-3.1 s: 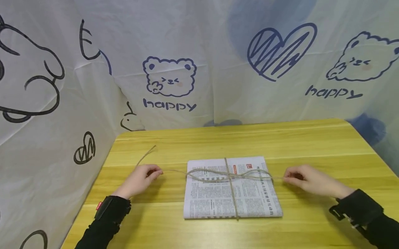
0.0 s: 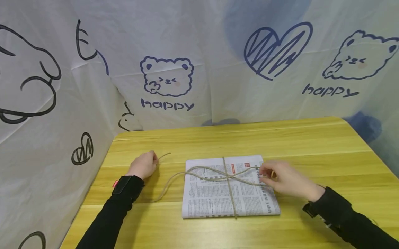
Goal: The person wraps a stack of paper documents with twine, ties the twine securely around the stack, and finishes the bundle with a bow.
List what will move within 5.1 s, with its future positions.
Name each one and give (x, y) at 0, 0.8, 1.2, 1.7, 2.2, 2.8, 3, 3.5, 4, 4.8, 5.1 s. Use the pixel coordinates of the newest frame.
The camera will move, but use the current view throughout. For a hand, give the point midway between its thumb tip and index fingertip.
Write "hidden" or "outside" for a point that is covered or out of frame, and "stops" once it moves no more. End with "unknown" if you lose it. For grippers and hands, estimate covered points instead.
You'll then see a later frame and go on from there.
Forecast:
left hand: (159, 159) (200, 158) (204, 162) (203, 165) (211, 167) (204, 167) (205, 170) (209, 175) (201, 171) (222, 179) (226, 180)
right hand: (255, 175) (230, 179) (229, 182) (227, 182) (225, 180) (226, 181) (227, 180) (229, 181) (237, 182) (237, 180) (237, 178)

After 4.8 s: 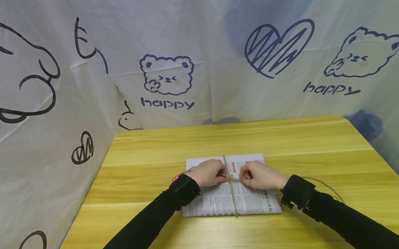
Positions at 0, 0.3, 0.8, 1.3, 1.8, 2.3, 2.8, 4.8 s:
brown jute twine: (229, 179) (231, 178) (230, 180) (231, 182) (231, 182) (232, 184) (238, 180) (224, 176)
left hand: (223, 178) (226, 179) (217, 175) (222, 179) (217, 176) (215, 171) (246, 179) (160, 167)
right hand: (238, 179) (238, 177) (241, 182) (237, 186) (248, 186) (269, 186) (266, 169) (279, 187)

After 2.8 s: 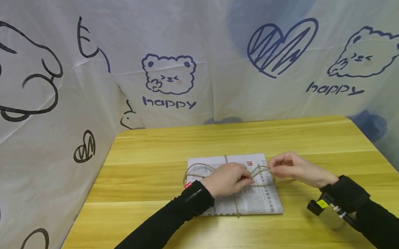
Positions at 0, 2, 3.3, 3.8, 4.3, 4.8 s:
brown jute twine: (240, 180) (226, 176) (222, 179) (226, 178) stops
left hand: (248, 179) (162, 167) (174, 184) (191, 206) (210, 233) (212, 228)
right hand: (267, 169) (281, 187) (286, 177) (279, 160) (265, 147) (263, 162)

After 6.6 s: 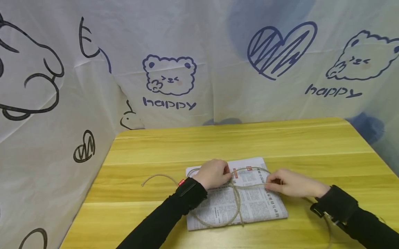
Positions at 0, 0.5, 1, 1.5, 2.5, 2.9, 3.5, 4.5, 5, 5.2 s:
stack of folded newspapers: (232, 192) (232, 192) (232, 192) (232, 192) (231, 190) (229, 189) (225, 187) (222, 180) stops
brown jute twine: (233, 184) (233, 183) (235, 182) (234, 182) (232, 177) (228, 175) stops
left hand: (227, 174) (227, 174) (228, 175) (227, 177) (222, 216) (209, 217) (192, 205) (179, 180) (179, 180) (185, 178)
right hand: (263, 187) (254, 171) (252, 167) (255, 168) (259, 148) (269, 141) (267, 161) (292, 164) (286, 164) (270, 164)

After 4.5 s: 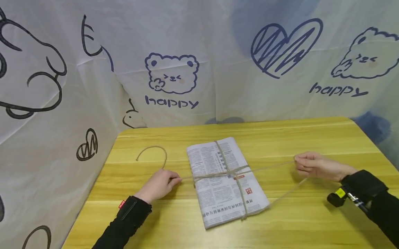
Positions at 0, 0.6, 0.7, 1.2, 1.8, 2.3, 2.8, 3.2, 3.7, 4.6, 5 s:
stack of folded newspapers: (224, 180) (224, 179) (224, 179) (224, 179) (230, 185) stops
brown jute twine: (229, 173) (228, 171) (228, 172) (227, 174) (236, 182) (237, 184) (236, 183) stops
left hand: (181, 179) (181, 179) (187, 177) (195, 177) (195, 177) (193, 180) (190, 181) (184, 176) (159, 155) (162, 121) (140, 126)
right hand: (295, 164) (289, 164) (273, 163) (250, 171) (272, 178) (279, 182) (280, 181) (287, 173) (313, 145) (294, 125) (306, 126)

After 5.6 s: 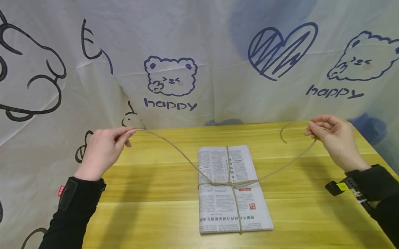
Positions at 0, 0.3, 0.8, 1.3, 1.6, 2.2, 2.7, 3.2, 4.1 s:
left hand: (138, 131) (131, 124) (167, 120) (227, 123) (228, 131) (240, 148) (238, 161) (226, 158) (180, 159)
right hand: (304, 124) (301, 124) (290, 130) (290, 136) (281, 137) (261, 142) (259, 178) (262, 152) (287, 165)

